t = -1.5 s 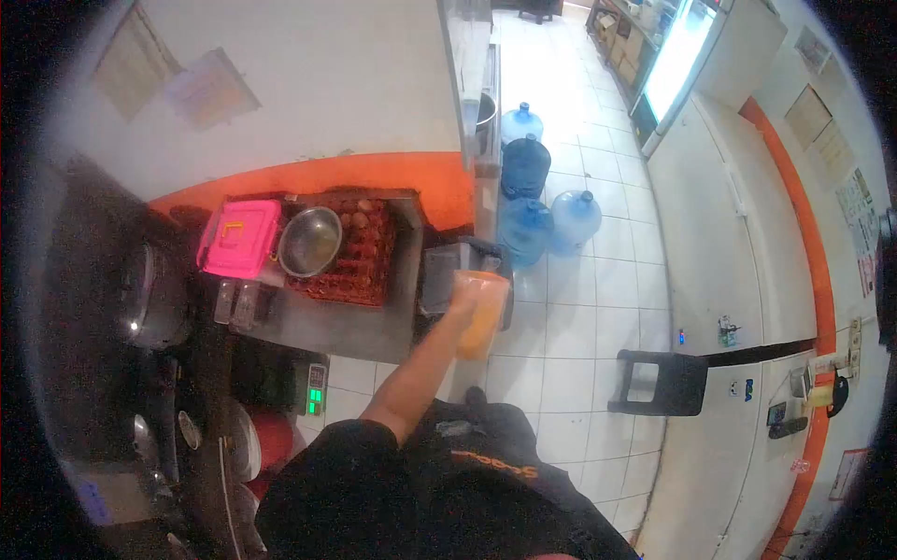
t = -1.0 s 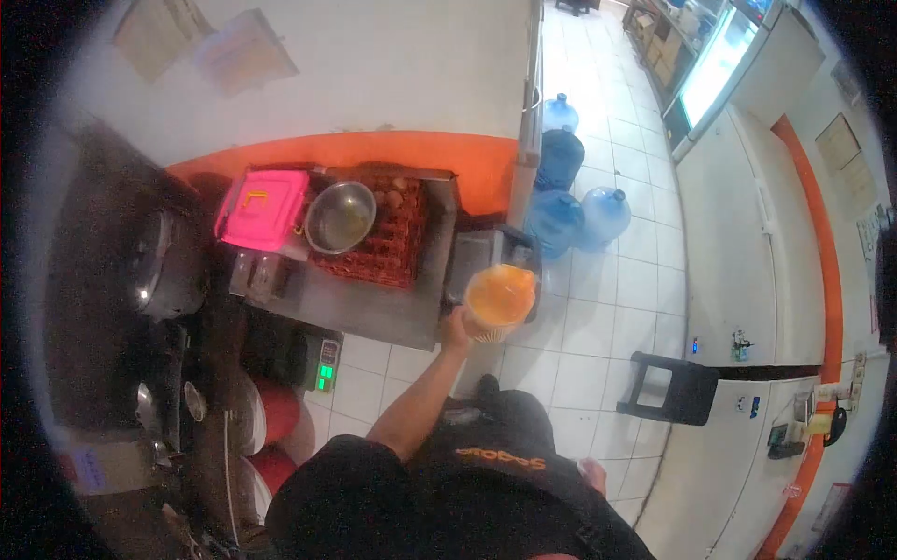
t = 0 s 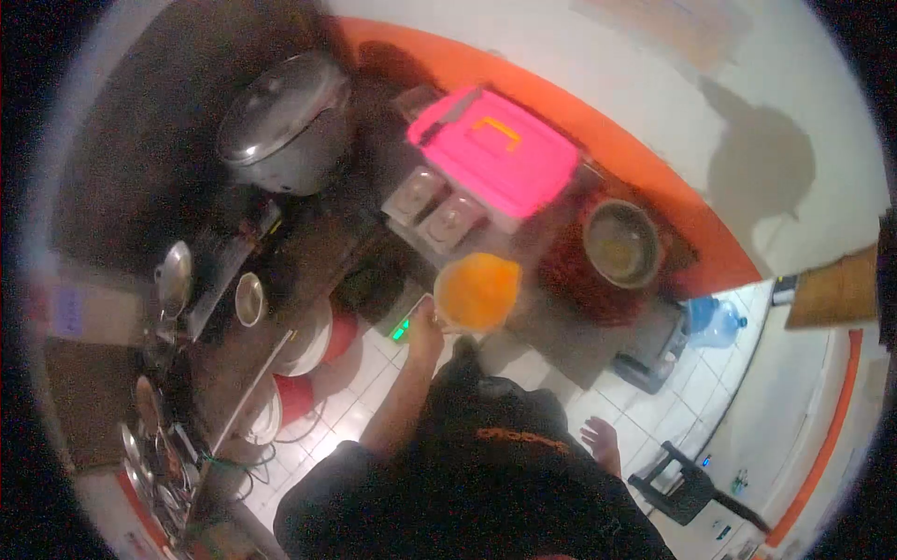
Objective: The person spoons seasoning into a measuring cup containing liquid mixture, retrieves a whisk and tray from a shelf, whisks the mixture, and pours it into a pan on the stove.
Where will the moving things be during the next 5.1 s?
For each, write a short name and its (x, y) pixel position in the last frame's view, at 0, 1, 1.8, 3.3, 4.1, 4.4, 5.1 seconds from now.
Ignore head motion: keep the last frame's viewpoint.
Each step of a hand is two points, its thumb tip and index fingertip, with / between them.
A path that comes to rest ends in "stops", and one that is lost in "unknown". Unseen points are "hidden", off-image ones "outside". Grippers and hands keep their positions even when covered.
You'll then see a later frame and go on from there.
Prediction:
plastic measuring cup with orange liquid: (478, 293) (295, 248) (289, 243) (296, 237) (305, 240) (277, 245) (280, 259)
clear plastic wrap: (478, 288) (287, 242) (275, 241) (289, 236) (310, 219) (326, 214) (344, 253)
left hand: (431, 304)/(439, 298) (278, 272)/(282, 266) (267, 277)/(271, 268) (272, 273)/(267, 266) (263, 271)/(265, 266) (259, 272)/(259, 266) (250, 268)/(256, 270)
right hand: (602, 421)/(595, 417) (374, 303)/(380, 297) (278, 279)/(278, 272) (301, 232)/(301, 227) (317, 203)/(318, 199) (332, 205)/(334, 205) (351, 244)/(355, 247)

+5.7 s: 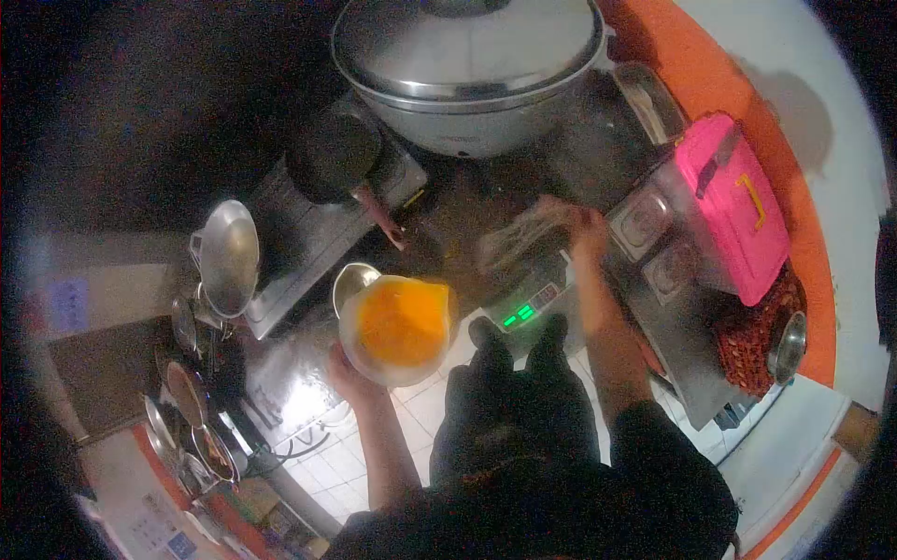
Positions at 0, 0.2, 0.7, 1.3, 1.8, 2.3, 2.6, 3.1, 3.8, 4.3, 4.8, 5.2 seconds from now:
plastic measuring cup with orange liquid: (398, 328) (412, 319) (457, 274) (464, 271) stops
clear plastic wrap: (521, 234) (578, 243) (631, 413) (757, 438) (770, 393) hidden hidden hidden hidden hidden hidden hidden
left hand: (337, 344)/(352, 325) (355, 336)/(367, 325) (408, 295)/(421, 281) (447, 290)/(439, 283) (524, 357)/(517, 350) (452, 509)/(449, 506) (392, 516)/(394, 516) (265, 460)/(263, 459) (261, 451)/(260, 451) (261, 451)/(259, 451) (318, 504)/(316, 499) (300, 523)/(300, 520)
right hand: (570, 214)/(573, 213) (606, 278)/(610, 272) (662, 453)/(661, 446) (767, 463)/(767, 459) (763, 427)/(763, 419) (598, 401)/(595, 403) (527, 400)/(525, 403) (483, 453)/(486, 452) (460, 506)/(464, 500) (451, 488)/(455, 487) (231, 458)/(236, 454) (212, 450)/(215, 451)

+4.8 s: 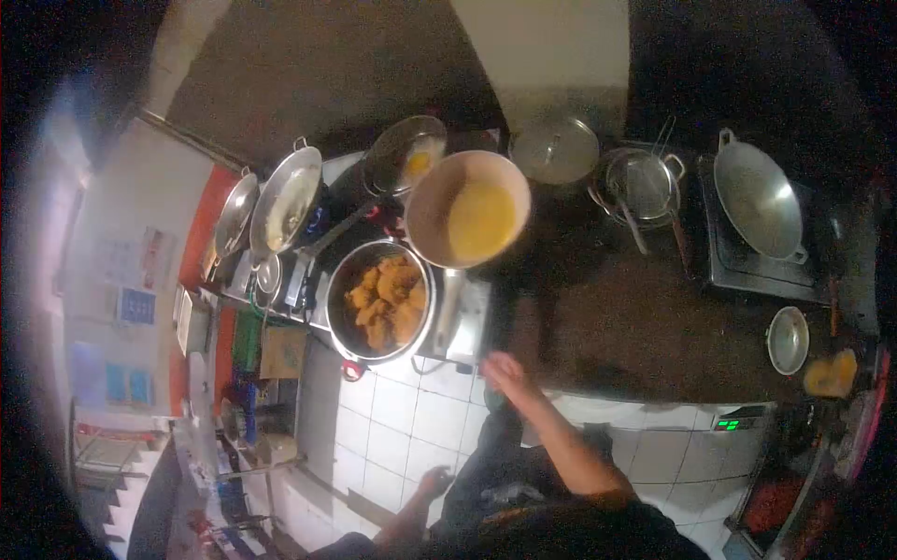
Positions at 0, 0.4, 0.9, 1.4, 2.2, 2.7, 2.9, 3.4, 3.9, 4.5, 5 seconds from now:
beige frying pan: (468, 209) (467, 210) (462, 218) (475, 208) (443, 290) (462, 267) (470, 229) (466, 209) (470, 202) stops
left hand: (452, 477)/(450, 469) (381, 474)/(384, 470) (391, 445)/(394, 443) (394, 447)/(397, 443) (407, 455)/(410, 453) (395, 435)/(400, 430) (374, 387)/(379, 377) (365, 368)/(363, 363) (408, 453)/(408, 455) (509, 500)/(509, 498) (706, 501)/(699, 499)
right hand: (492, 365)/(490, 361) (425, 312)/(429, 319) (432, 320)/(441, 324) (468, 344)/(480, 342) (459, 429)/(468, 433) (460, 406)/(468, 409) (453, 357)/(463, 360) (431, 316)/(437, 328) (513, 375)/(507, 379) outside/(638, 559) (697, 558)/(696, 551)

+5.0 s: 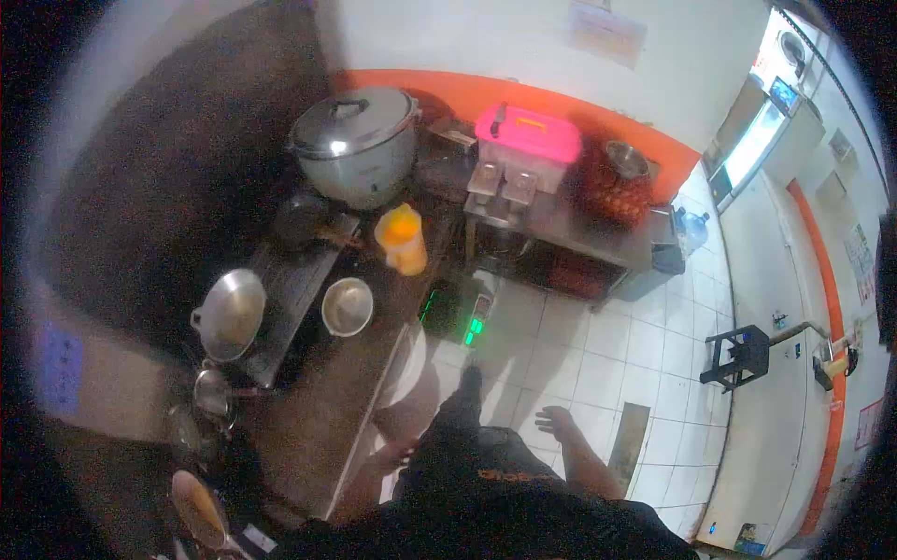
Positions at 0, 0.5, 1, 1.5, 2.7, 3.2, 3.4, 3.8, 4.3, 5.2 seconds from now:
steel seasoning container: (517, 190) (517, 190) (517, 190) (521, 208) (411, 246) (402, 247) (404, 245) (388, 248) (391, 236) (382, 230)
steel container lid: (519, 186) (519, 186) (524, 190) (546, 132) (527, 124) stops
small blue spoon: hidden hidden hidden (519, 203) (416, 246) (414, 248) (415, 231) (414, 179) (407, 237) hidden
left hand: (417, 447)/(421, 448) (478, 247)/(479, 247) (507, 210)/(508, 214) (513, 210)/(509, 213) (418, 264)/(413, 265) (408, 262)/(402, 265) (409, 261)/(404, 264) (396, 260)/(391, 263) (402, 253)/(396, 256) (391, 248)/(387, 250)
right hand: (550, 408)/(545, 407) (573, 301)/(572, 306) (513, 191)/(517, 191) (544, 136)/(549, 140) (425, 234)/(421, 230) (424, 241)/(421, 235) (423, 222)/(424, 220) (423, 180)/(424, 179) (415, 231)/(412, 228) (406, 229)/(405, 225)

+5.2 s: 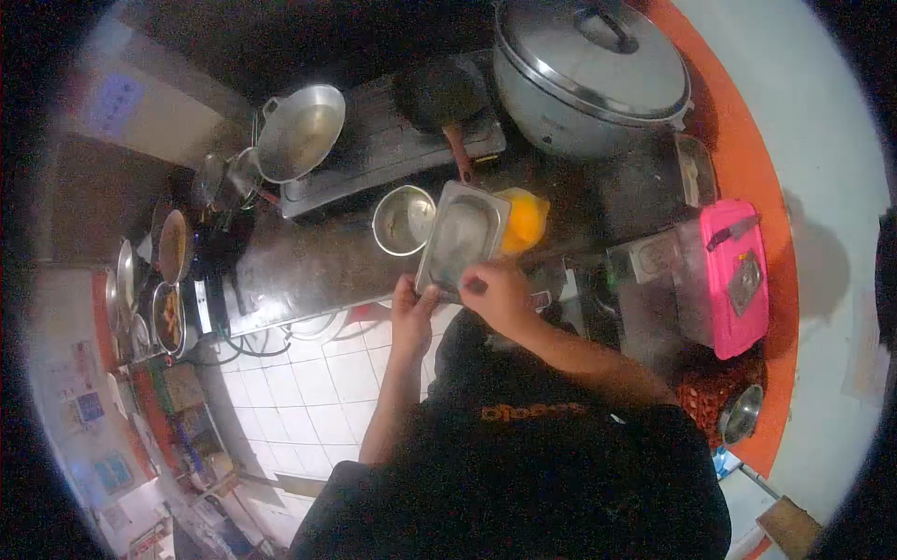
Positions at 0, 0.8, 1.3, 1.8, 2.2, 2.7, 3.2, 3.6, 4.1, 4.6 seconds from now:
steel seasoning container: (462, 238) (453, 225) (457, 228) (445, 223) (460, 225) (435, 227) (461, 228) (436, 226) (469, 214) (436, 219)
small blue spoon: hidden (461, 254) (470, 245) (463, 242) (461, 249) (482, 230) (461, 251) (531, 205) (457, 260) (538, 198)
left hand: (432, 286)/(428, 281) (427, 266)/(422, 260) (432, 267)/(426, 263) (418, 264)/(412, 256) (430, 267)/(425, 260) (411, 267)/(405, 259) (432, 270)/(426, 262) (412, 264)/(405, 258) (438, 262)/(431, 250) (416, 260)/(408, 249)
right hand: (466, 289)/(472, 280) (478, 263)/(483, 256) (490, 244)/(494, 240) (483, 247)/(488, 238) (474, 256)/(479, 248) (509, 239)/(514, 232) (478, 254)/(483, 247) (546, 221)/(555, 215) (474, 259)/(476, 252) (550, 211)/(557, 206)

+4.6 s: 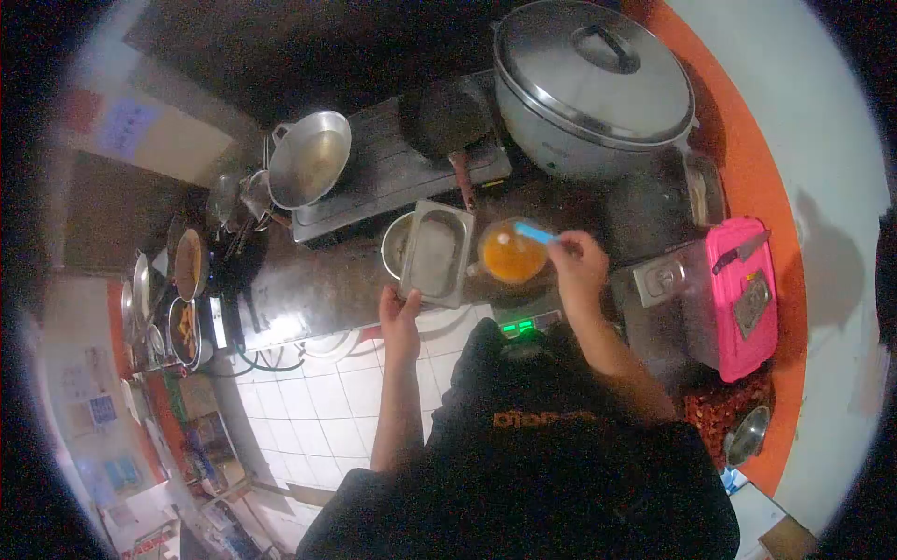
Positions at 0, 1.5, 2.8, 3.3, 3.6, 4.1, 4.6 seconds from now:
steel seasoning container: (436, 253) (465, 258) (470, 265) (467, 267) (579, 308) (654, 336) (671, 325)
small blue spoon: (534, 234) (455, 300) (476, 280) (514, 279) (571, 317) (651, 338) (669, 327)
left hand: (417, 293)/(410, 282) (438, 300)/(431, 288) (441, 300)/(435, 290) (437, 305)/(431, 295) (531, 326)/(530, 312) (627, 342)/(628, 325) (641, 288)/(639, 285)
right hand: (546, 246)/(553, 241) (470, 303)/(471, 291) (494, 280)/(499, 274) (536, 278)/(542, 270) (634, 301)/(643, 290) (736, 342)/(741, 341) (752, 295)/(757, 301)

